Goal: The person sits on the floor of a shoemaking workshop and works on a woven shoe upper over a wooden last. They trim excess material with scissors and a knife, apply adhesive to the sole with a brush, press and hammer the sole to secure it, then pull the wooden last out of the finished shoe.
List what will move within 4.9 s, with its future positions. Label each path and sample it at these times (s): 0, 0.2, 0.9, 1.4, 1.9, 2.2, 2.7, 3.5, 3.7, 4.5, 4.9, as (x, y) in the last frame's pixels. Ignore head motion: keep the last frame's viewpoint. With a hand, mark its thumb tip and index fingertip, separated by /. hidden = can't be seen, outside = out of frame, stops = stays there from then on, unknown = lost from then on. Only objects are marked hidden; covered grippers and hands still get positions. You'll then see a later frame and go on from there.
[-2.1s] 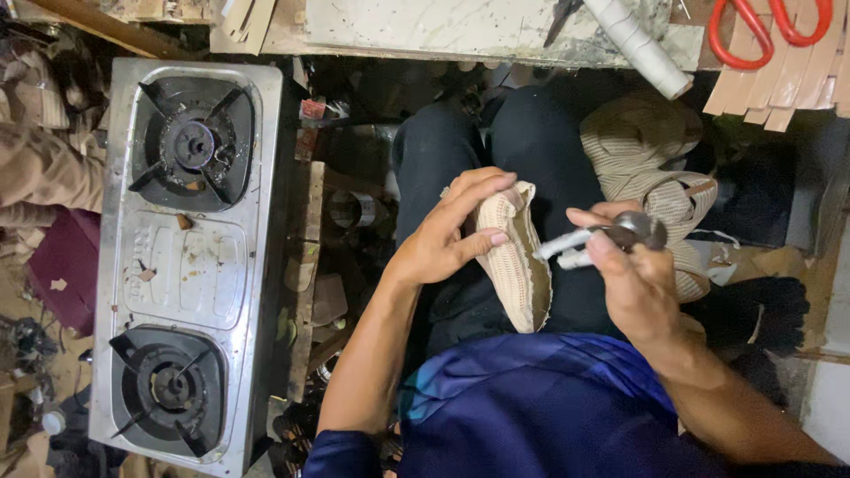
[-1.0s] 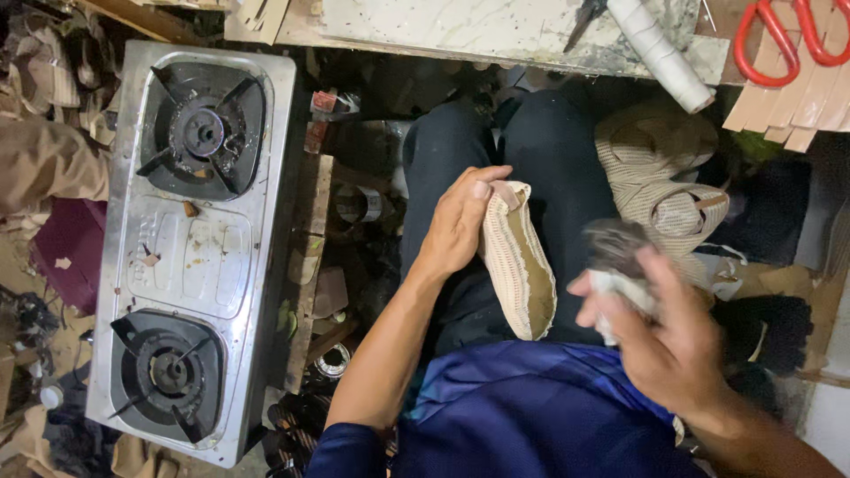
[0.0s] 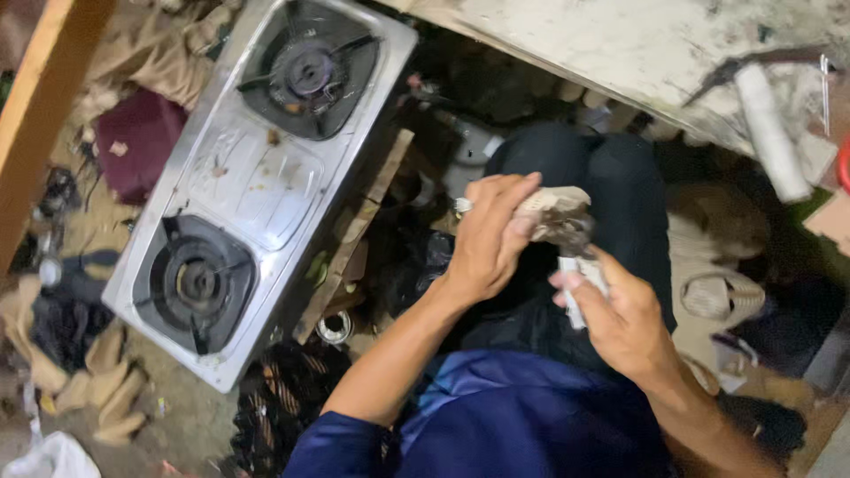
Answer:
beige woven shoe on a last: (549, 212) (551, 221) (559, 232) (557, 237) (547, 240) (548, 239) (582, 228) (614, 205) (618, 205) (602, 192) (607, 185)
metal pincers with white handles: (578, 266) (576, 273) (568, 280) (555, 290) (557, 308) (560, 301) (597, 306) stops
hammer with white wrapped handle: (764, 117) (764, 117) (764, 117) (764, 117) (764, 117) (764, 117) (764, 117) (764, 117) (764, 117) (766, 82) (770, 71)
left hand: (530, 219)/(533, 181) (535, 234)/(541, 197) (548, 256)/(561, 219) (539, 259)/(558, 231) (527, 279)/(554, 239) (530, 265)/(551, 241) (504, 221)/(519, 195) (519, 195)/(536, 181) (526, 188)/(544, 178) (528, 214)/(531, 169) (537, 208)/(536, 156)
right hand: (573, 278)/(563, 259) (572, 291)/(564, 260) (568, 302)/(582, 253) (553, 319)/(565, 269) (559, 338)/(547, 311) (555, 317)/(549, 289) (589, 315)/(597, 288) (541, 210)/(538, 202) (544, 201)/(540, 193) (714, 133)/(719, 133) (719, 111)/(737, 115)

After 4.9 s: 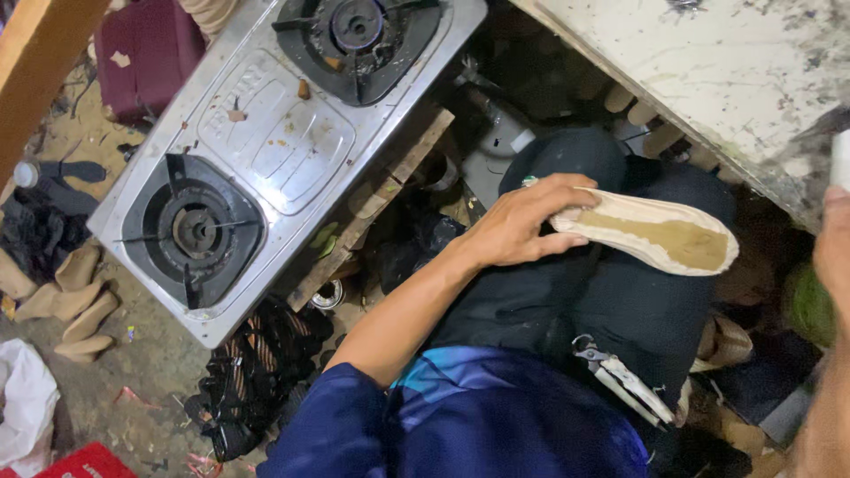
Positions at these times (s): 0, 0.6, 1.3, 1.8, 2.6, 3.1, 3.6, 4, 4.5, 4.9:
beige woven shoe on a last: (643, 231) (641, 227) (641, 221) (637, 207) (633, 200) (633, 200) (633, 200) (633, 200) (633, 204) (636, 210)
hammer with white wrapped handle: (839, 157) (657, 259) (625, 243) (658, 307) (665, 244) (668, 246) (671, 245) (672, 246) (668, 252) outside
small brown scrap: (304, 89) (304, 89) (304, 89) (304, 89) (304, 89) (297, 76) (319, 26) (326, 26) (326, 49) (326, 49)
left hand: (578, 249)/(592, 197) (586, 241)/(590, 175) (584, 206)/(587, 165) (590, 216)/(581, 156) (341, 104)/(322, 84) (314, 54)/(304, 58) outside/(314, 1) (324, 13)/(311, 27) (578, 222)/(578, 134) (598, 218)/(601, 144)
right hand: (784, 190)/(798, 197) (643, 303)/(664, 283) (606, 260)/(617, 245) (617, 273)/(631, 245) (623, 264)/(630, 261) (630, 258)/(636, 253) (634, 254)/(648, 230) (635, 255)/(652, 231) (628, 259)/(638, 256) (793, 369)/(764, 329)

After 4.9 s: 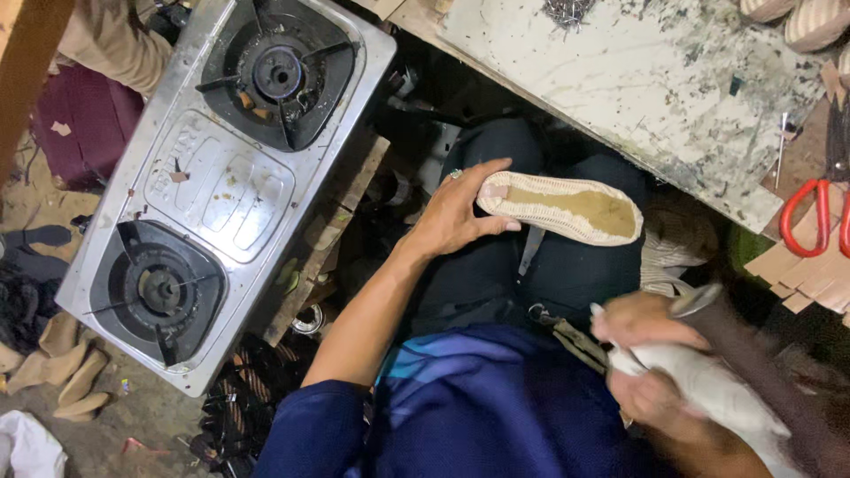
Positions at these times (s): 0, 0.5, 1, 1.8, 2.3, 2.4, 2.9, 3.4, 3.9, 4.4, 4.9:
beige woven shoe on a last: (560, 208) (561, 216) (564, 218) (566, 227) (560, 226) (561, 229) (560, 231) (550, 241) (545, 235) (547, 236) (532, 269)
hammer with white wrapped handle: (717, 378) (637, 283) (562, 240) (630, 270) (670, 276) (749, 311) (700, 306) (774, 306) (671, 280) (663, 289) (739, 182)
left hand: (510, 232)/(503, 166) (508, 241)/(500, 182) (508, 247)/(500, 191) (543, 235)/(558, 197) (537, 249)/(559, 204) (538, 251)/(560, 206) (541, 262)/(554, 215) (573, 251)/(607, 218) (575, 253)/(611, 209) (580, 269)/(620, 213) (604, 321)/(620, 270)
right hand: (631, 365)/(616, 331) (568, 285)/(574, 270) (551, 278)/(564, 250) (607, 291)/(617, 285) (643, 303)/(654, 297) (710, 329)/(721, 307) (675, 317)/(691, 307) (736, 325)/(753, 305) (649, 317)/(658, 298) (643, 317)/(654, 306) (720, 229)/(773, 191)

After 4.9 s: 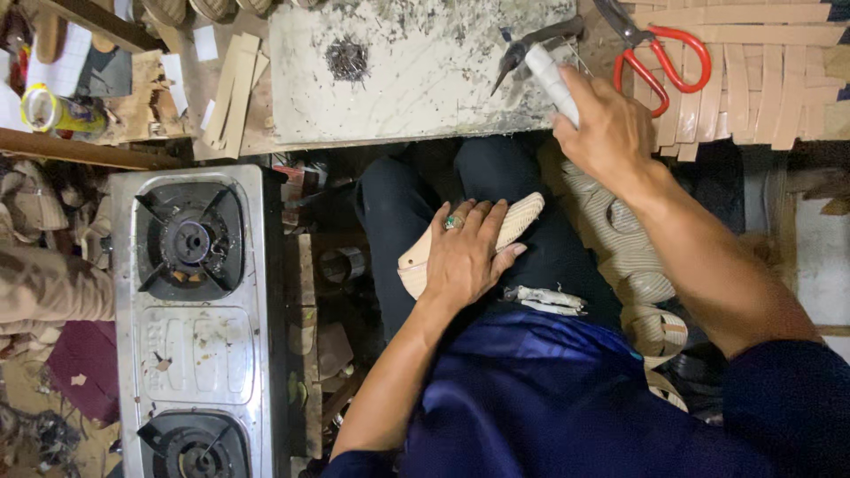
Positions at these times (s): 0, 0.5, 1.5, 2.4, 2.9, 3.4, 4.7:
beige woven shoe on a last: (471, 243) (462, 222) (436, 232) (472, 284) (471, 254) (494, 201) (524, 235)
metal pincers with white handles: (543, 299) (543, 299) (510, 251) (434, 96) (390, 29) (423, 62) (423, 62)
left hand: (519, 249)/(502, 202) (506, 226)/(495, 193) (465, 255)/(449, 191) (483, 306)/(481, 245) (472, 315)/(455, 240) (499, 224)/(469, 186) (469, 269)/(465, 248)
right hand: (558, 119)/(564, 67) (543, 157)/(546, 130) (523, 272)/(499, 253) (437, 111)/(436, 91) (390, 58)/(390, 9) (548, 126)/(558, 110) (753, 48)/(761, 40)

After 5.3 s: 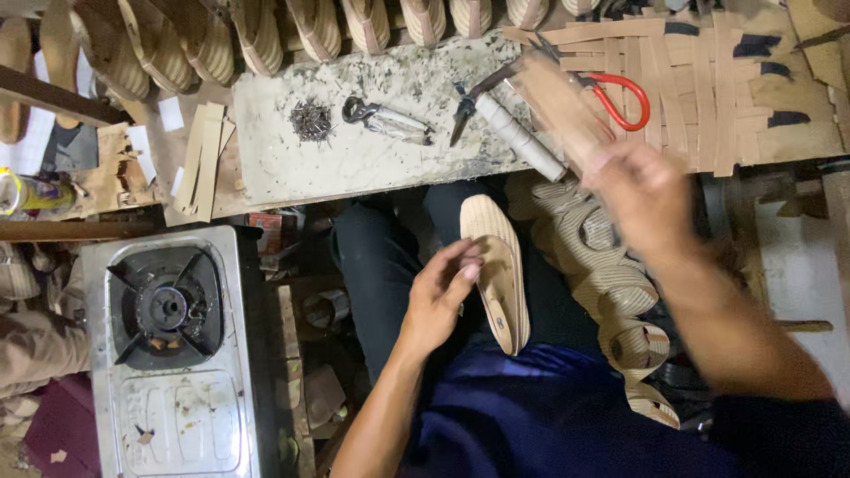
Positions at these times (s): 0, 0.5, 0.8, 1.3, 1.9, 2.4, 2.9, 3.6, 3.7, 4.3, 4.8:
beige woven shoe on a last: (495, 274) (495, 274) (495, 274) (495, 274) (495, 274) (495, 274) (495, 274) (495, 274) (495, 274) (468, 295) (456, 313)
tan strap with buckle: (564, 113) (491, 251) (432, 290) (430, 270) (531, 221) (514, 248) (515, 269) (509, 281) (509, 281) (487, 314) (478, 344)
tan strap: (571, 104) (484, 215) (648, 69) (659, 80) (659, 80) (659, 80) hidden hidden hidden hidden hidden
left hand: (471, 271)/(469, 245) (495, 246)/(511, 247) (422, 263)/(448, 266) (424, 264)/(430, 231) (432, 273)/(423, 227) (445, 270)/(462, 268) (454, 282)/(462, 286) (473, 291)/(475, 298) (473, 290)/(474, 297) (448, 321)/(453, 315) (443, 344)/(453, 327)
right hand: (599, 161)/(592, 161) (517, 249)/(521, 220) (675, 111)/(670, 99) (464, 294)/(455, 262) (501, 237)/(493, 227) (505, 252)/(498, 244) (560, 266)/(554, 268) (539, 292)/(542, 292) (536, 291)/(540, 290) (516, 315)/(518, 313) (515, 330)/(519, 308)

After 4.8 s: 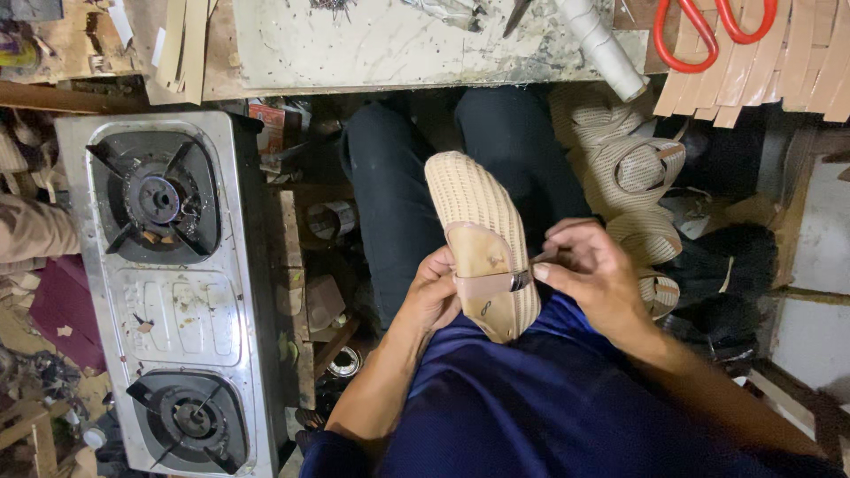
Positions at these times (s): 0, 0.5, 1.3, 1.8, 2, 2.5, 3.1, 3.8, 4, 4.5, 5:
beige woven shoe on a last: (483, 246) (502, 187) (572, 159) (573, 162) (561, 171) (524, 151) (502, 183) (495, 187) (490, 190) (490, 201) (485, 202)
tan strap with buckle: (499, 281) (518, 242) (596, 194) (595, 198) (597, 224) (538, 177) (504, 187) (505, 203) (494, 215) (494, 228) (480, 233)
left hand: (460, 276)/(473, 259) (494, 250)/(484, 254) (533, 230)/(530, 236) (538, 235)/(525, 231) (543, 249)/(515, 182) (553, 250)/(505, 186) (490, 226)/(480, 183) (475, 229)/(453, 178) (468, 226)/(453, 181) (465, 229)/(461, 192) (455, 224)/(445, 199)
right hand: (546, 271)/(555, 248) (534, 280)/(545, 213) (628, 198)/(567, 185) (619, 205)/(573, 181) (618, 227)/(554, 197) (527, 220)/(558, 177) (525, 214)/(542, 166) (541, 224)/(537, 222) (531, 237)/(523, 239) (531, 250)/(526, 257) (510, 249)/(515, 251)

